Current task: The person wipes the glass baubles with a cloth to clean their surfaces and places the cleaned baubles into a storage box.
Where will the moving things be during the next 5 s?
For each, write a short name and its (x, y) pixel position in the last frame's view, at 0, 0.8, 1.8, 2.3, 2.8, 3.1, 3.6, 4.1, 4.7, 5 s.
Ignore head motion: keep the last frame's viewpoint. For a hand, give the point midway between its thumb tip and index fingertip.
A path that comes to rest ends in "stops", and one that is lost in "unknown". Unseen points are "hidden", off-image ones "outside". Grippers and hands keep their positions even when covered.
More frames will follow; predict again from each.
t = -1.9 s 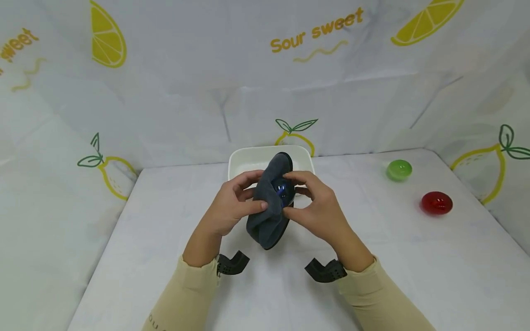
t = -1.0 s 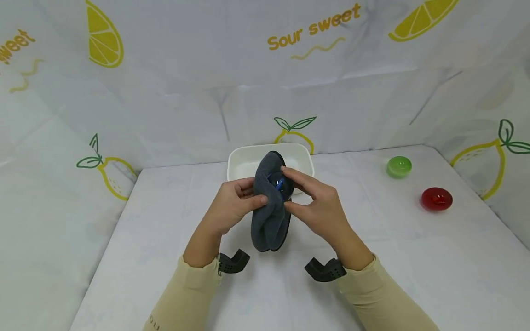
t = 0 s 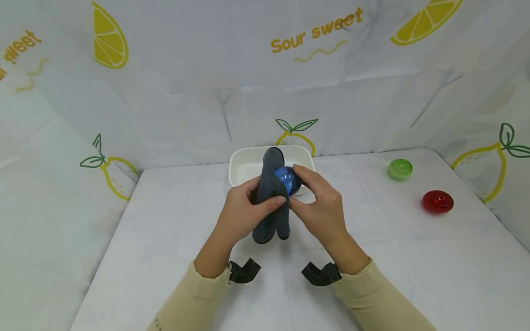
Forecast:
left hand: (287, 190) (284, 196) (282, 188) (282, 187) (283, 187) (283, 186) (278, 181) (282, 188) stops
right hand: (296, 184) (294, 193) (292, 194) (291, 191) (291, 190) (291, 188) (293, 186) stops

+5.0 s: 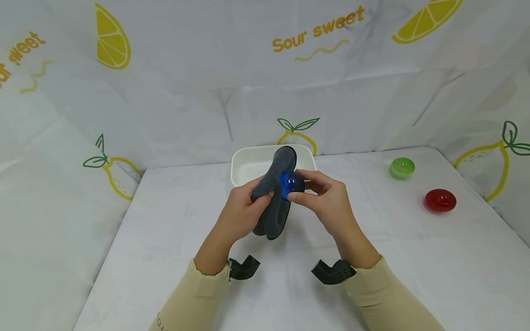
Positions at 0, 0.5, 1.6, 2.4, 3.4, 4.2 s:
blue glass bauble: (292, 185) (283, 194) (292, 185) (285, 189) stops
left hand: (281, 188) (275, 181) (283, 179) (278, 176) stops
right hand: (298, 183) (288, 196) (299, 181) (290, 190) stops

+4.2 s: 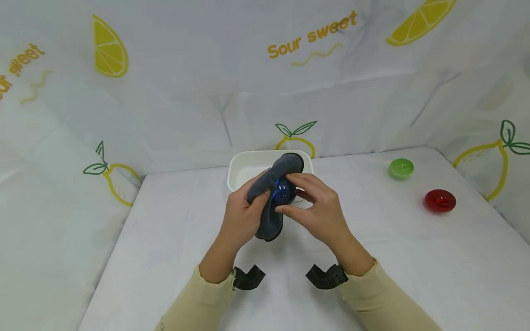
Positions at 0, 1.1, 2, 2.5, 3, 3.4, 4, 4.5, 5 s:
right hand: (288, 195) (284, 197) (286, 194) (287, 195) (289, 190) (291, 189) (291, 184) (295, 181) (287, 194)

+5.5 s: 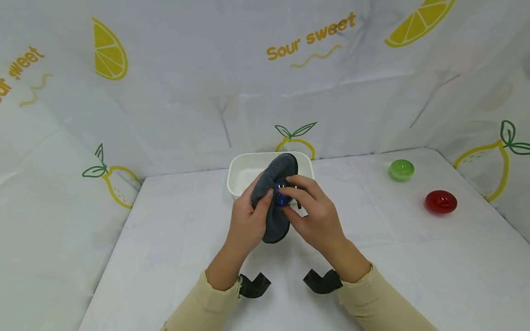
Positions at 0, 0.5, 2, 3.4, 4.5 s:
right hand: (288, 199) (292, 193) (296, 191) (297, 192) (287, 199)

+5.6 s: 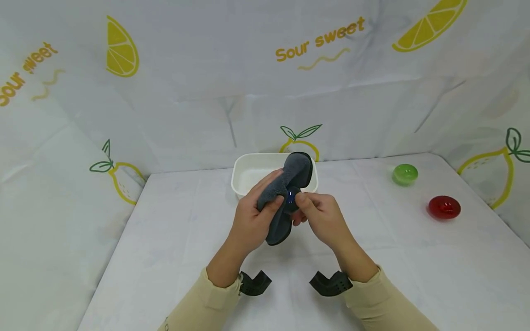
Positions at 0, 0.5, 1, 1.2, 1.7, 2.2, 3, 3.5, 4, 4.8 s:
left hand: (290, 185) (287, 184) (284, 181) (285, 181) (281, 178) (282, 179) (289, 184) (286, 182) (284, 181) (289, 183)

